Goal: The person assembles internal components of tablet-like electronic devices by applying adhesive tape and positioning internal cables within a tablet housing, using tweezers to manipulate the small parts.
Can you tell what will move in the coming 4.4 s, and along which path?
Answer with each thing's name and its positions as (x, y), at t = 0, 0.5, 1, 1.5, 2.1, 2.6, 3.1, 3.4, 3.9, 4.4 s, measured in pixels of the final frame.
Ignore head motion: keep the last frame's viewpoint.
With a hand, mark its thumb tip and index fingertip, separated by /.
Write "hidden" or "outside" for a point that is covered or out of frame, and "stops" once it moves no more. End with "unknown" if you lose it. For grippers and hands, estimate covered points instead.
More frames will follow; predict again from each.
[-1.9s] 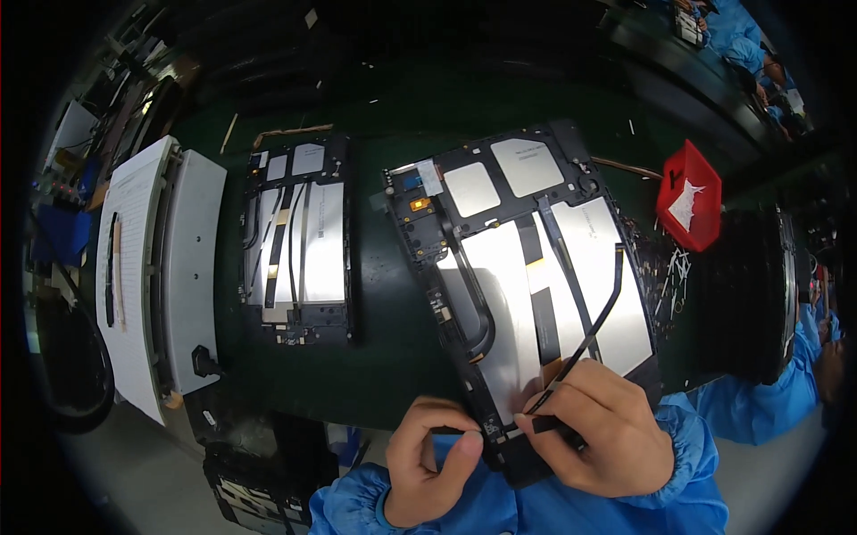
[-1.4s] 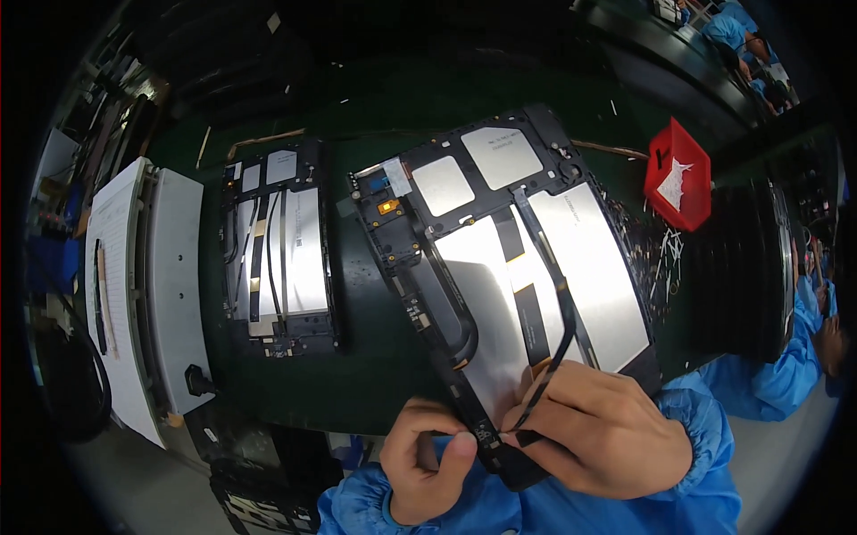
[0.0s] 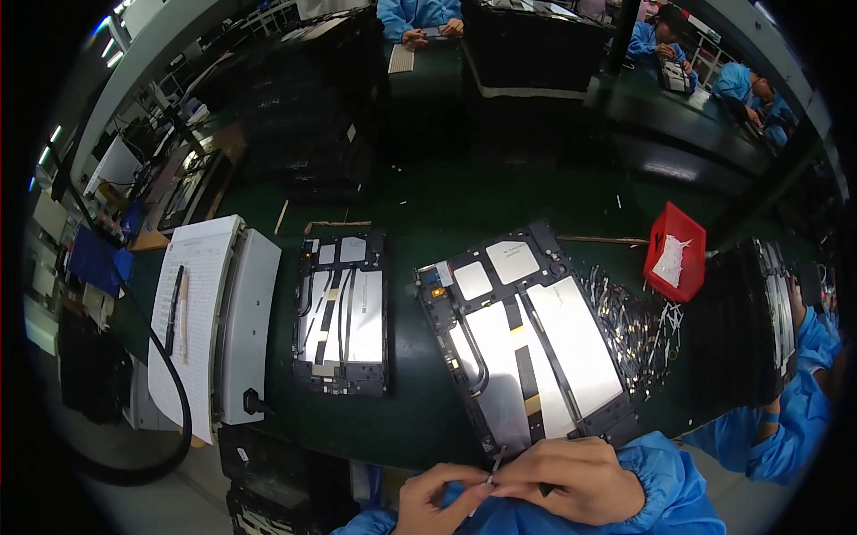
open tablet housing with silver battery: (522, 345) (522, 345) (522, 345) (524, 354) (523, 357) (521, 353) (522, 343) (523, 348) (507, 355) (580, 285)
thin black flex cable: (497, 463) (478, 462) (459, 461) (440, 460) (513, 417) (508, 413) (510, 372) (511, 383) (497, 385) (582, 328)
left hand: (492, 488)/(488, 476) (509, 480)/(509, 470) (494, 434)/(489, 419) (496, 428)/(492, 416) (513, 394)/(512, 385) (509, 395)/(509, 386) (512, 420)/(508, 385) (504, 450)/(509, 375) (457, 452)/(430, 377) (487, 498)/(444, 369)
right hand: (504, 496)/(494, 475) (688, 338)/(682, 327) (578, 440)/(576, 418) (524, 468)/(517, 452) (527, 472)/(511, 457) (540, 470)/(522, 447) (543, 462)/(530, 446) (531, 474)/(530, 426) (581, 430)/(599, 378) (706, 328)/(685, 271)

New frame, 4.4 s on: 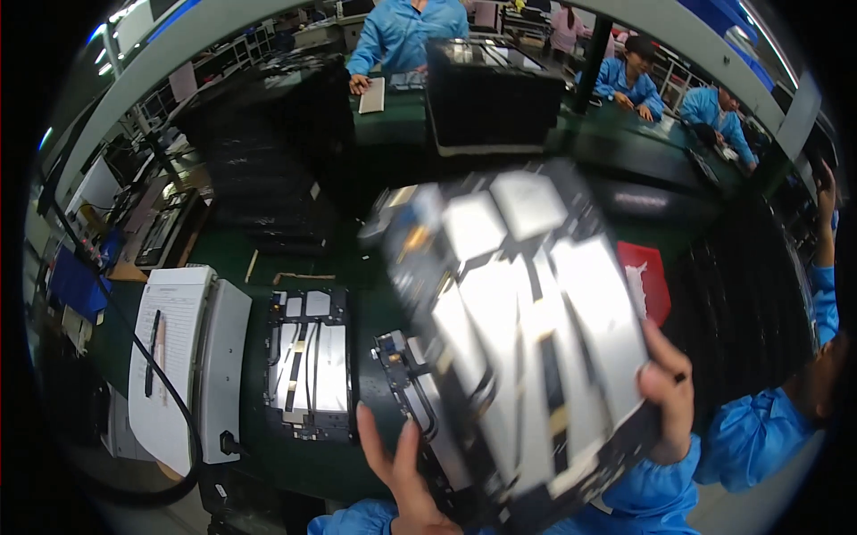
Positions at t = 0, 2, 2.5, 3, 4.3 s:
open tablet housing with silver battery: (426, 408) (426, 408) (426, 408) (449, 406) (463, 399)
thin black flex cable: hidden (508, 503) (507, 466) (519, 463) (452, 426)
left hand: (430, 533)/(388, 422) outside/(533, 514) (467, 522)/(478, 505) outside/(444, 493) (451, 491)/(434, 484)
right hand: (647, 374)/(630, 316) outside outside/(499, 525) (486, 483)/(483, 472) (467, 492)/(464, 479)

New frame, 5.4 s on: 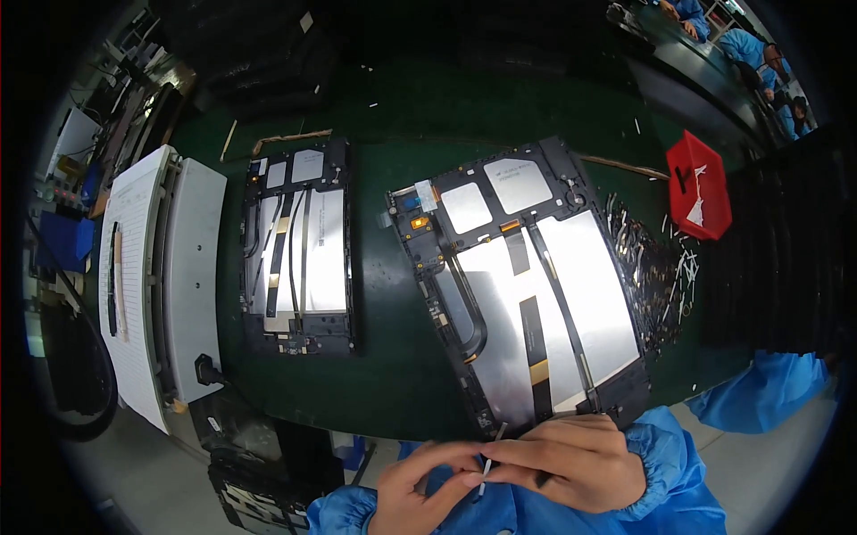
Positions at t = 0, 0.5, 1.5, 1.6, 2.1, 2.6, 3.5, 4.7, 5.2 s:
open tablet housing with silver battery: (522, 288) (522, 288) (522, 303) (523, 302) (519, 302) (519, 305) (518, 307) (718, 109) hidden
thin black flex cable: (493, 452) (489, 424) (479, 361) (481, 359) (506, 386) (502, 373) (505, 338) (662, 147) hidden
left hand: (479, 475)/(473, 460) (511, 470)/(529, 459) (502, 394)/(503, 374) (503, 391)/(502, 372) (508, 366)/(512, 351) (507, 356)/(507, 346) (474, 463)/(501, 336) (457, 488)/(371, 342) (368, 329)/(344, 266)
right hand: (503, 479)/(490, 452) (586, 492)/(575, 482) (525, 435)/(518, 427) (525, 433)/(517, 423) (531, 442)/(509, 425) (531, 444)/(509, 427) (526, 465)/(527, 407) (804, 218)/(772, 139) unknown

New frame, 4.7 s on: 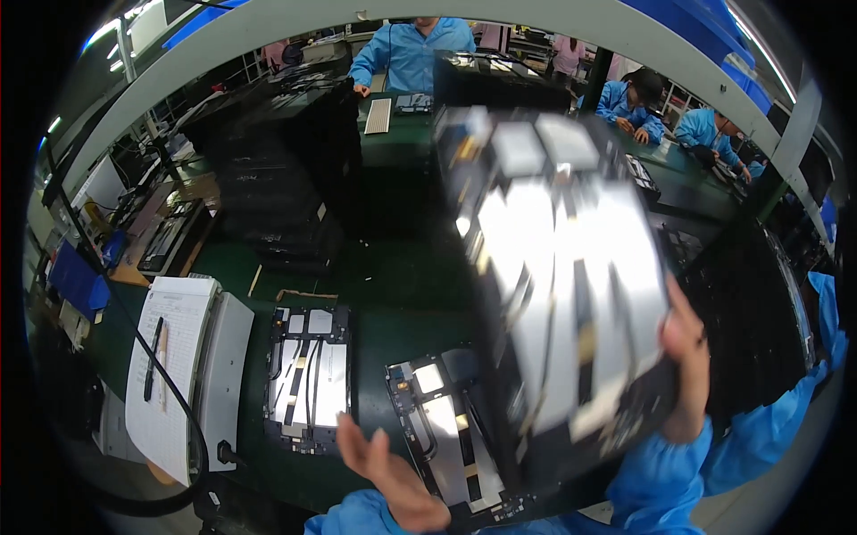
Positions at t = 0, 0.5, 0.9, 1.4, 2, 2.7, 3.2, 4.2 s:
open tablet housing with silver battery: (565, 294) (513, 51) (506, 55) (509, 60) hidden hidden hidden hidden
open tablet housing with silver battery: (453, 435) (453, 435) (453, 435) (453, 435) (453, 435) (453, 435) (453, 435) (469, 425)
left hand: (413, 511)/(370, 429) (365, 432)/(351, 391) (367, 425)/(359, 388) (345, 439)/(342, 396) (402, 485)/(402, 470) (480, 521)/(475, 516) outside/(436, 512) (445, 504)/(435, 500)
right hand: (669, 329)/(656, 271) (578, 48)/(571, 47) (561, 61)/(555, 63) (592, 358)/(601, 354) (606, 411)/(607, 408) (515, 519)/(511, 509) (480, 503)/(478, 492) (470, 504)/(471, 493)

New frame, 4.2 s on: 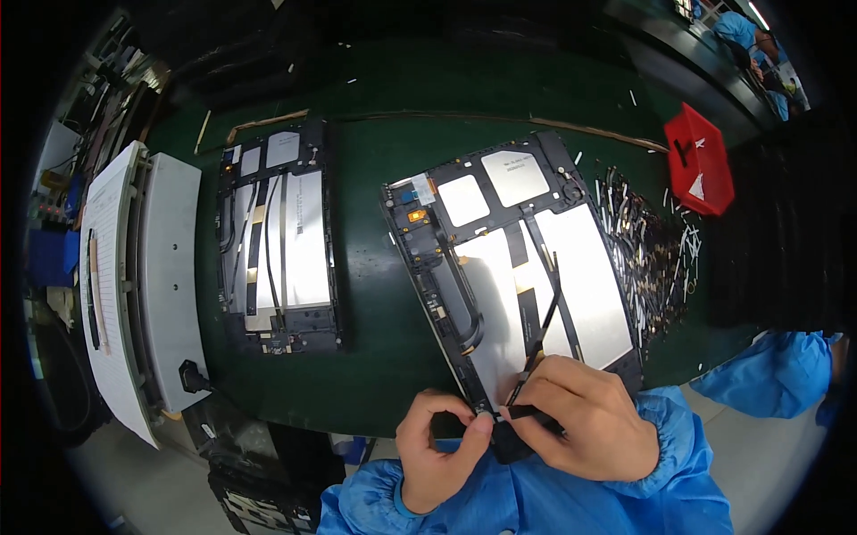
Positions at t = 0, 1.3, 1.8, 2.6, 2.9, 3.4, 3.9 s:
thin black flex cable: (544, 332) (487, 390) (464, 432) hidden hidden hidden (489, 371)
left hand: (483, 415)/(467, 410) (475, 410)/(460, 410) (449, 442)/(447, 432) (470, 440)/(472, 412) (469, 421)/(470, 414) (436, 395)/(425, 392) (488, 371)/(480, 365)
right hand: (523, 420)/(526, 402) (514, 420)/(503, 400) (490, 436)/(495, 421) (536, 488)/(525, 490) (724, 197)/(722, 180) (660, 333)/(654, 270) (534, 418)/(519, 404)

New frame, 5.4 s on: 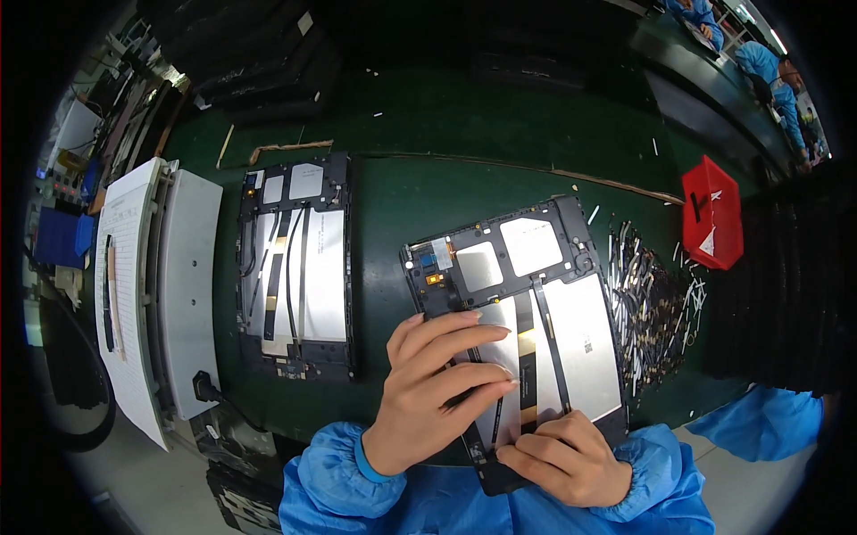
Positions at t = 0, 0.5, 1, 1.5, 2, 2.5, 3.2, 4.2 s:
open tablet housing with silver battery: (522, 341) (517, 342) (519, 341) (523, 340) (506, 336) (615, 265) hidden hidden
thin black flex cable: (501, 399) (504, 369) (504, 377) (489, 385) (471, 372) hidden hidden hidden
left hand: (505, 389)/(499, 381) (506, 387)/(501, 373) (497, 466)/(502, 370) (472, 396)/(486, 346) (424, 413)/(412, 368) (435, 445)/(390, 329) (413, 338)/(353, 246) (351, 353)/(370, 246)
right hand: (518, 467)/(502, 452) (520, 467)/(501, 454) (525, 476)/(524, 448) (477, 513)/(503, 441) (593, 382)/(613, 329) (746, 370)/(755, 292) unknown

